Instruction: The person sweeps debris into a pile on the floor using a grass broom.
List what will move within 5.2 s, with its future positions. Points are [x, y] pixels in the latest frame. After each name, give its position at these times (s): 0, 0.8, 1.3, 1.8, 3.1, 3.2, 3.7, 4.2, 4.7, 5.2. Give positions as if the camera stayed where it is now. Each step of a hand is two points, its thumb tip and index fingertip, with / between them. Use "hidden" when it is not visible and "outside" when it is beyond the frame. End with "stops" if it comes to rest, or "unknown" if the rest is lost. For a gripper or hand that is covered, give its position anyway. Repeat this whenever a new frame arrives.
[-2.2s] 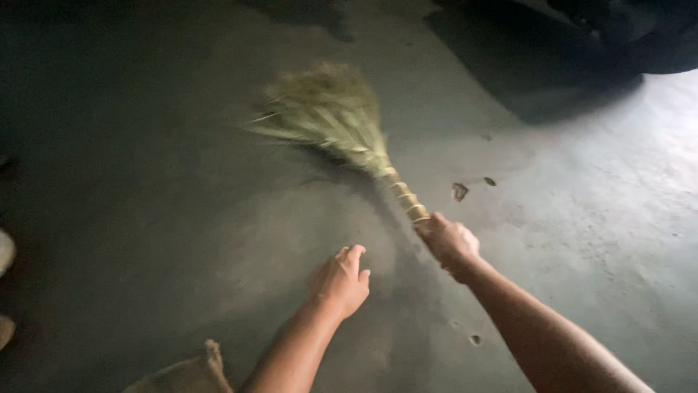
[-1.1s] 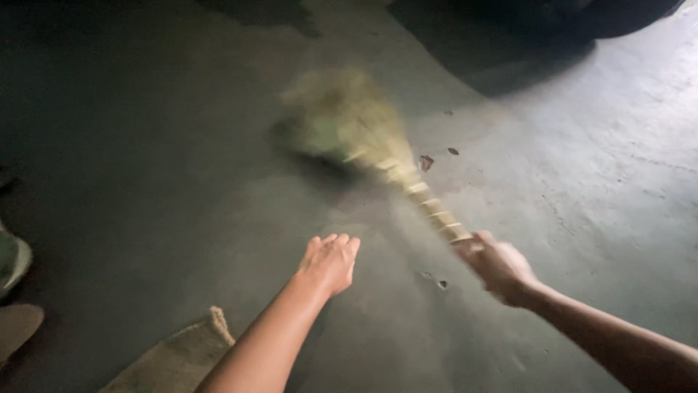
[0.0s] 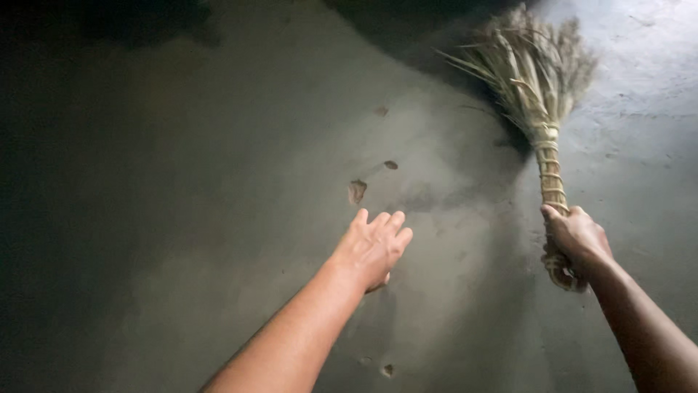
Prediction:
grass broom with bound handle: [543, 131] [562, 107] [607, 116] outside outside outside outside outside outside outside
left hand: [379, 271]/[395, 237] [443, 186]/[460, 169] [548, 167]/[542, 156] [614, 168]/[601, 176] outside outside outside outside outside outside
right hand: [544, 210]/[552, 228] [541, 229]/[552, 227] [538, 237]/[557, 234] [551, 268]/[570, 280] outside outside outside [473, 392]/[457, 386] outside outside/[442, 380]

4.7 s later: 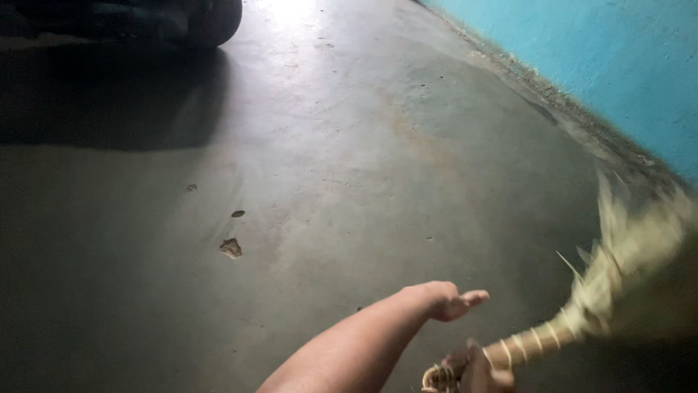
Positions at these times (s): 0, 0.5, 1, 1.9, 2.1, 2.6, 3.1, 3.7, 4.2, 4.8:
grass broom with bound handle: [578, 319] [506, 310] [536, 280] [514, 254] [542, 278] [469, 347] [515, 254] [526, 386] [465, 286] [595, 374]
left hand: [486, 294]/[454, 301] [479, 312]/[446, 317] [479, 300]/[447, 303] [485, 312]/[450, 307] [476, 303]/[440, 311] [460, 314]/[431, 307] [468, 294]/[443, 272] [425, 367]/[381, 364] [389, 345]/[352, 337] [453, 363]/[454, 351]
right hand: [457, 325]/[450, 332] [421, 321]/[405, 328] [458, 327]/[451, 329] [481, 318]/[478, 323] [467, 337]/[466, 342] [354, 357]/[383, 382] [457, 288]/[445, 287] [472, 363]/[450, 375] [415, 293]/[424, 296] [538, 349]/[545, 365]

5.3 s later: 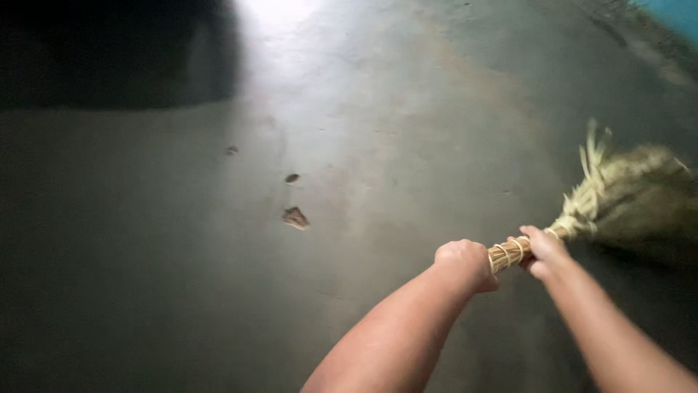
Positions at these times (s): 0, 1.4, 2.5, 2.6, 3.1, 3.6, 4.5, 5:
grass broom with bound handle: [571, 224] [540, 148] [629, 130] [569, 106] [481, 106] [658, 123] [648, 106] [490, 64]
left hand: [486, 289]/[473, 276] [483, 222]/[471, 214] [580, 195]/[560, 188] [553, 181]/[529, 180] [468, 196]/[448, 193] [584, 192]/[565, 180] [573, 190]/[591, 148] [533, 124]/[505, 123]
right hand: [522, 227]/[519, 234] [501, 172]/[505, 174] [589, 147]/[593, 152] [539, 133]/[543, 135] [451, 127]/[455, 132] [615, 136]/[627, 144] [597, 130]/[594, 134] [491, 113]/[493, 120]

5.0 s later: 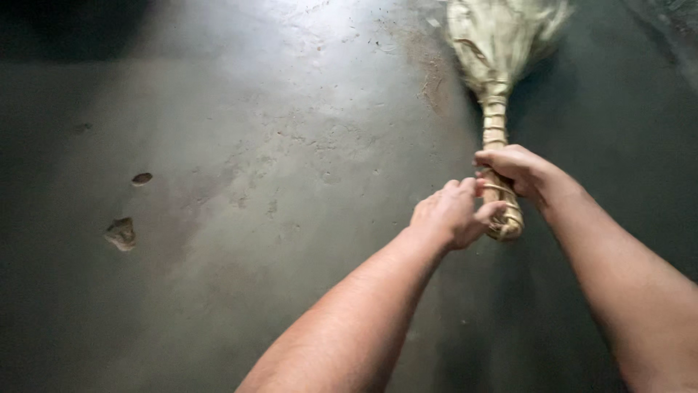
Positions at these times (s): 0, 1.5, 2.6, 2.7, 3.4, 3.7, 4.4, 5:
grass broom with bound handle: [494, 93] [561, 27] [478, 120] [474, 100] [312, 224] [412, 172] [182, 241] [410, 123]
left hand: [507, 204]/[476, 186] [454, 220]/[430, 221] [319, 267]/[338, 244] [331, 253]/[344, 233] [358, 296]/[370, 285] [349, 277]/[366, 256] [271, 248]/[291, 274] [386, 234]/[371, 222]
right hand: [479, 158]/[480, 168] [512, 140]/[529, 112] [417, 215]/[416, 215] [431, 227]/[436, 228] [418, 303]/[433, 311] [489, 249]/[495, 249] [303, 283]/[318, 278] [429, 193]/[445, 213]

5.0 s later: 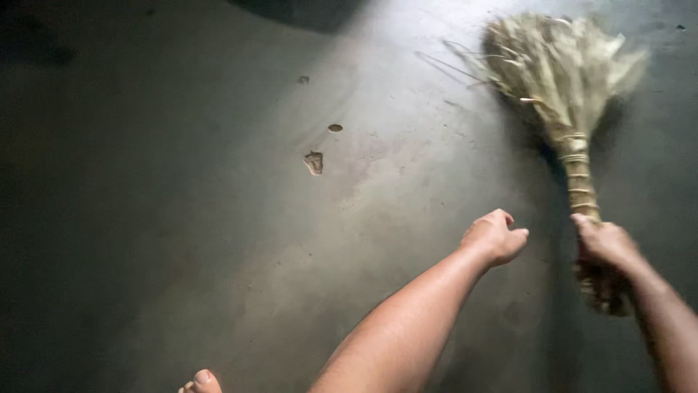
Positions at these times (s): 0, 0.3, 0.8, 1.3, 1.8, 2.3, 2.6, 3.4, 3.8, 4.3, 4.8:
grass broom with bound handle: [570, 142] [574, 108] [383, 156] [441, 83] [601, 120] [686, 74] outside [655, 98] outside [599, 291] [651, 340]
left hand: [525, 233]/[508, 221] [505, 227]/[491, 226] [450, 217]/[429, 219] [478, 184]/[447, 158] [510, 198]/[501, 187] [522, 230]/[513, 218] [519, 231]/[507, 221] [542, 168]/[538, 150] [581, 161]/[553, 222] [512, 261]/[441, 260] [439, 269]/[450, 251]
right hand: [572, 210]/[581, 235] [576, 194]/[583, 214] [457, 242]/[459, 217] [465, 160]/[467, 165] [594, 194]/[584, 202] [596, 171]/[575, 173] [601, 251]/[597, 252] [563, 138]/[558, 148] [569, 178]/[570, 193] [593, 288]/[563, 272] [614, 304]/[619, 328]

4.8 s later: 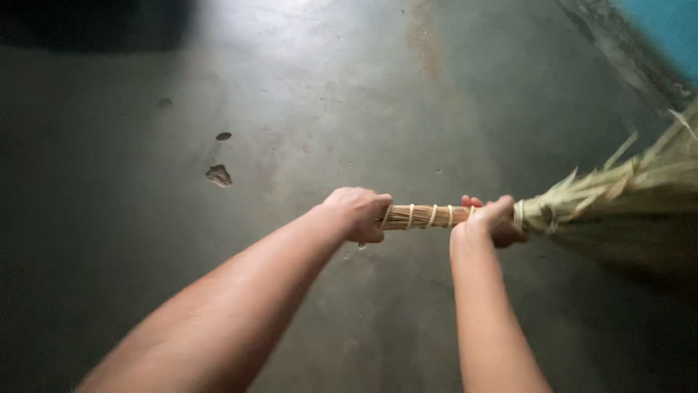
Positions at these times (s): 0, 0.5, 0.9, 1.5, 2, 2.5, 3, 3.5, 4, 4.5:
grass broom with bound handle: [529, 215] [422, 194] [494, 155] [486, 182] [474, 119] [556, 266] [437, 155] [545, 291] [444, 203] [495, 283]
left hand: [377, 238]/[379, 220] [304, 245]/[296, 236] [399, 242]/[376, 227] [396, 244]/[381, 223] [412, 222]/[393, 207] [418, 264]/[419, 252] [362, 232]/[344, 228] [433, 309]/[434, 286] [346, 245]/[347, 229] [379, 278]/[390, 262]
right hand: [499, 204]/[509, 220] [375, 198]/[387, 202] [458, 166]/[467, 175] [446, 190]/[447, 192] [447, 141]/[449, 141] [523, 264]/[522, 265] [414, 172]/[414, 175] [521, 279]/[519, 284] [413, 205]/[409, 213] [470, 264]/[464, 270]

